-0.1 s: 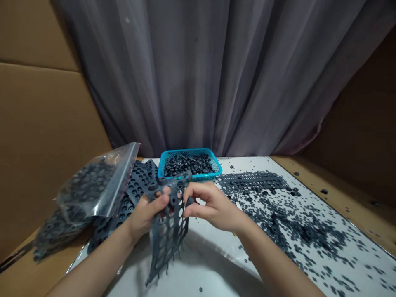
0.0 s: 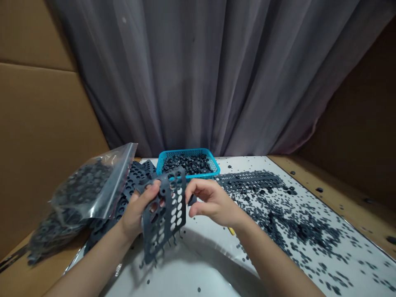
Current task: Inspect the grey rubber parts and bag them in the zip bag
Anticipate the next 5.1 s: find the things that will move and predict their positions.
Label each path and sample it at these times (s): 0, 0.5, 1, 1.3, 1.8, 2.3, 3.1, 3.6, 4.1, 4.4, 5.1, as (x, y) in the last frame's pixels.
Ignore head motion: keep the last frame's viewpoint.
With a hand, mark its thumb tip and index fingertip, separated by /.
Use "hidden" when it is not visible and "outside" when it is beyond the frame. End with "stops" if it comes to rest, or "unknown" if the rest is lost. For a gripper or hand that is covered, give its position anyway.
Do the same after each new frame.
perforated grey rubber sheet: (164, 213) (164, 206) (172, 205) (172, 210) (164, 213) (167, 216) (167, 193) (172, 195) (174, 212) (173, 215) (173, 186)
small grey rubber cap: (192, 200) (206, 186) hidden hidden hidden hidden hidden hidden hidden hidden hidden
small grey rubber cap: hidden hidden hidden hidden hidden (198, 186) (192, 261) (188, 207) (194, 178) (193, 180) hidden
left hand: (162, 185)/(160, 199) (160, 178)/(154, 194) (169, 182)/(164, 203) (174, 189)/(175, 200) (161, 181)/(170, 190) (168, 185)/(159, 205) (163, 172)/(160, 187) (172, 186)/(164, 191) (182, 197)/(178, 208) (182, 199)/(179, 213) (178, 193)/(177, 189)
right hand: (183, 215)/(188, 205) (215, 192)/(199, 192) (212, 188)/(219, 184) (167, 209)/(183, 213) (204, 171)/(211, 189) (203, 175)/(197, 200) (191, 238)/(192, 223) (191, 212)/(187, 205) (199, 179)/(193, 181) (197, 180)/(192, 182) (183, 195)/(180, 185)

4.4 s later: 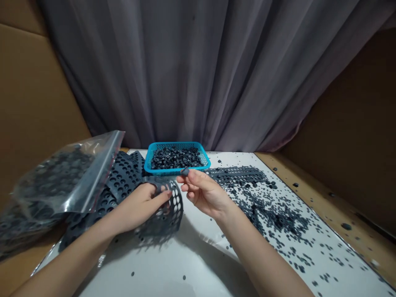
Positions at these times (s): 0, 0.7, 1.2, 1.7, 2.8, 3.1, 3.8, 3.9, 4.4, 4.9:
perforated grey rubber sheet: (161, 208) (164, 178) (167, 189) (171, 199) (171, 211) (169, 215) (168, 218) (169, 220) (173, 216) (174, 236)
small grey rubber cap: (185, 172) hidden hidden hidden hidden hidden hidden hidden hidden (192, 186)
left hand: (172, 192)/(168, 206) (168, 186)/(167, 181) (170, 188)/(163, 187) (172, 197)/(167, 196) (173, 197)/(168, 202) (175, 203)/(170, 209) (173, 207)/(170, 212) (173, 208)/(167, 212) (176, 203)/(170, 209) (172, 243)/(157, 255)
right hand: (189, 172)/(184, 175) (174, 188)/(170, 177) (181, 188)/(175, 184) (180, 193)/(178, 198) (187, 196)/(180, 198) (184, 202)/(182, 207) (187, 192)/(187, 198) (191, 189)/(189, 194) (191, 186)/(199, 199) (194, 192)/(196, 195)

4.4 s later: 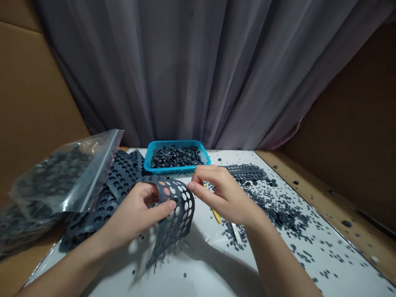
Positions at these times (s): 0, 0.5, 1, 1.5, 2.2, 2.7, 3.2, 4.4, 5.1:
perforated grey rubber sheet: (173, 214) (175, 234) (172, 241) stops
white craft knife: (236, 231) (236, 231) (236, 231) (232, 220) (226, 200) (231, 158) (223, 182) (236, 204) (240, 213)
small grey rubber cap: hidden (191, 184) (182, 192) (182, 191) (168, 181) (165, 179) (168, 183) (165, 182) (167, 185)
left hand: (175, 201)/(170, 207) (172, 241)/(157, 254) (180, 192)/(179, 192) (182, 190)/(179, 187) (167, 182)/(163, 180) (162, 178)/(161, 181) (165, 181)/(163, 181) (162, 186)/(159, 178) (166, 187)/(164, 178)
right hand: (191, 184)/(199, 197) (194, 191)/(196, 193) (190, 194)/(187, 194) (219, 195)/(222, 196) (217, 163)/(214, 159) (203, 162)/(186, 166) (184, 180)/(182, 182) (180, 192)/(175, 191) (181, 193)/(173, 190)

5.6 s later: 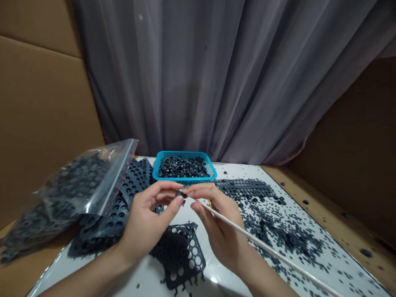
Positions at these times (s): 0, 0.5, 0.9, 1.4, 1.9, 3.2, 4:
white craft knife: (254, 240) (237, 242) (250, 200) (249, 215) (254, 242) (235, 225) (233, 244)
left hand: (182, 196)/(181, 189) (181, 194)/(177, 187) (178, 193)/(174, 185) (177, 194)/(173, 186) (178, 195)/(172, 187) (177, 191)/(169, 185) (180, 194)/(172, 187)
right hand: (195, 204)/(189, 199) (194, 199)/(187, 196) (204, 190)/(199, 189) (197, 199)/(193, 198) (196, 205)/(190, 199) (191, 202)/(188, 198) (190, 207)/(186, 199)

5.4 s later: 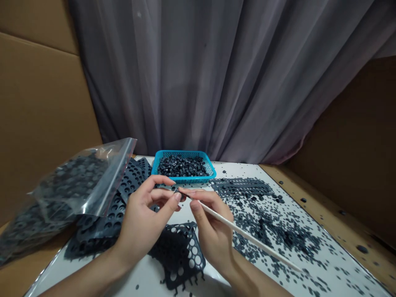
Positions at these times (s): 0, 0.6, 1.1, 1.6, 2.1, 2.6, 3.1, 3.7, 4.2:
perforated grey rubber sheet: (179, 253) (179, 253) (179, 253) (185, 260) hidden (205, 273) (199, 250) (201, 240) (193, 236)
white craft knife: (240, 232) (238, 192) (245, 218) stops
small grey rubber cap: (179, 195) (179, 188) (171, 169) hidden hidden hidden hidden hidden hidden
left hand: (179, 193)/(170, 186) (179, 187)/(174, 184) (180, 171)/(175, 167) (173, 245)/(163, 262) outside/(208, 284) (197, 239)/(196, 231) (193, 239)/(193, 239) (197, 233)/(192, 242) (188, 221)/(184, 228)
right hand: (193, 203)/(189, 196) (221, 176)/(219, 173) (236, 192)/(233, 194) (176, 237)/(184, 229) (204, 228)/(207, 223) (214, 225)/(222, 216) (200, 245)/(204, 241) (192, 249)/(195, 261) (196, 231)/(199, 241)

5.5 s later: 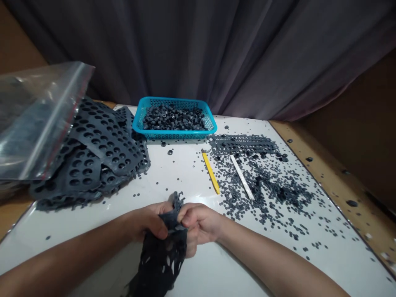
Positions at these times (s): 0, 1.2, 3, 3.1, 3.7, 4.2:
perforated grey rubber sheet: (165, 245) (148, 172) (189, 173) (182, 193) (168, 182) (183, 159)
right hand: (185, 225)/(193, 220) (159, 157)/(174, 155) unknown

